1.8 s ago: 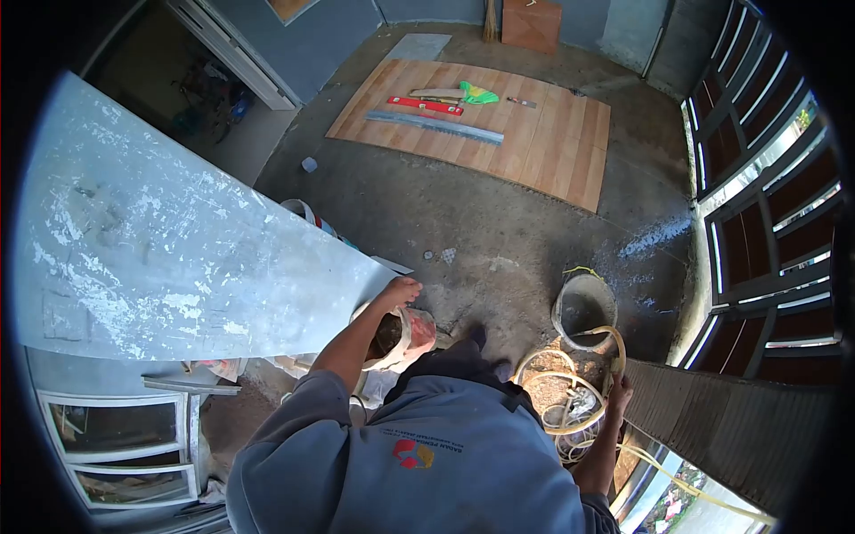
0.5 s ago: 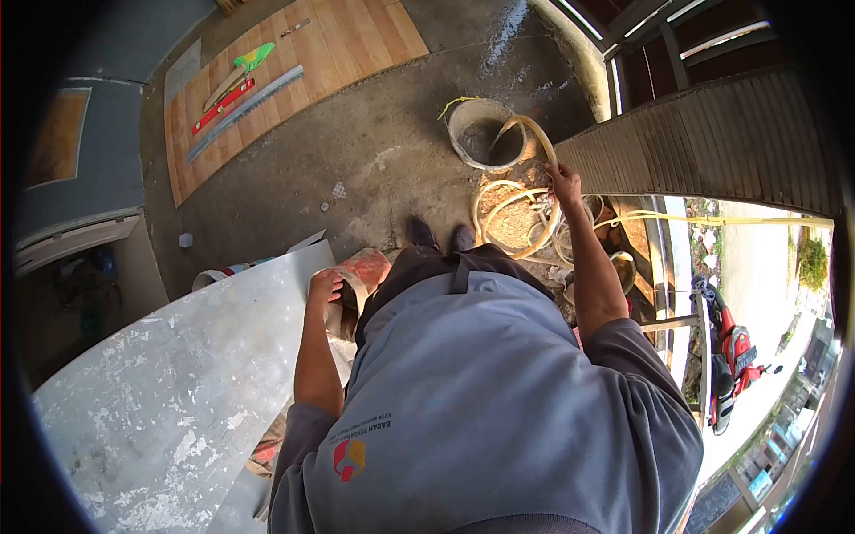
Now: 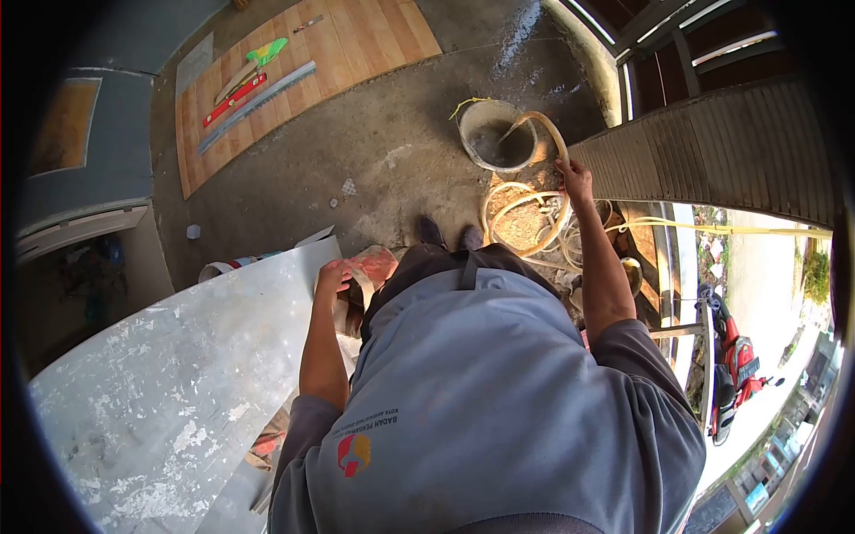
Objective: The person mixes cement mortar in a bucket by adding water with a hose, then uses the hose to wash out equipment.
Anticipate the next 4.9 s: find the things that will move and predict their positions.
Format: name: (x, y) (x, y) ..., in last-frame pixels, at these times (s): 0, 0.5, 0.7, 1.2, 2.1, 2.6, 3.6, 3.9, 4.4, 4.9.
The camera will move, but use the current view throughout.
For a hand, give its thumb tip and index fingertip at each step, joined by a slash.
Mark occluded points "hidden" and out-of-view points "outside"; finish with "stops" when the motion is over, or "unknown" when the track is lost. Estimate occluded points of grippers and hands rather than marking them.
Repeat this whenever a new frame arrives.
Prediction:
yellow water hose: (562, 151) (561, 147) (558, 151) (555, 156) (556, 167) (558, 164) (556, 161) (553, 158) stops
left hand: (346, 263)/(347, 261) (350, 255)/(350, 255) (349, 252)/(350, 254) (350, 255)/(351, 255) (383, 219)/(380, 221) (366, 216)/(364, 217) (358, 247)/(358, 248) stops
right hand: (558, 160)/(557, 165) (558, 157)/(556, 162) (554, 160)/(555, 167) (550, 171)/(551, 172) (553, 178)/(553, 178) (553, 178)/(553, 180) (551, 172)/(551, 176) stops

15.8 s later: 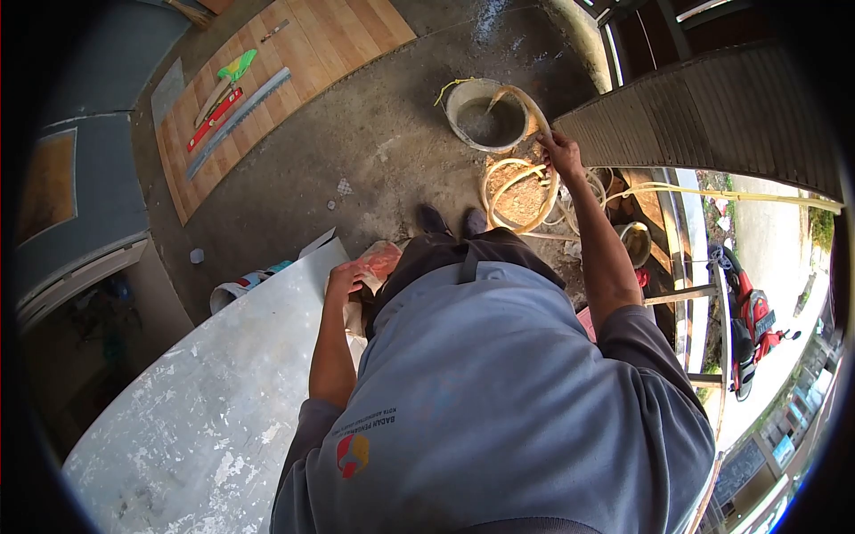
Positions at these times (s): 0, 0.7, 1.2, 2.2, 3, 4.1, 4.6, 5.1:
yellow water hose: (544, 124) (543, 123) (542, 123) (546, 125) (551, 107) stops
right hand: (540, 137)/(540, 138) (539, 136)/(539, 135) (538, 135)/(538, 136) (541, 135)/(541, 137) (549, 119)/(550, 121) stops

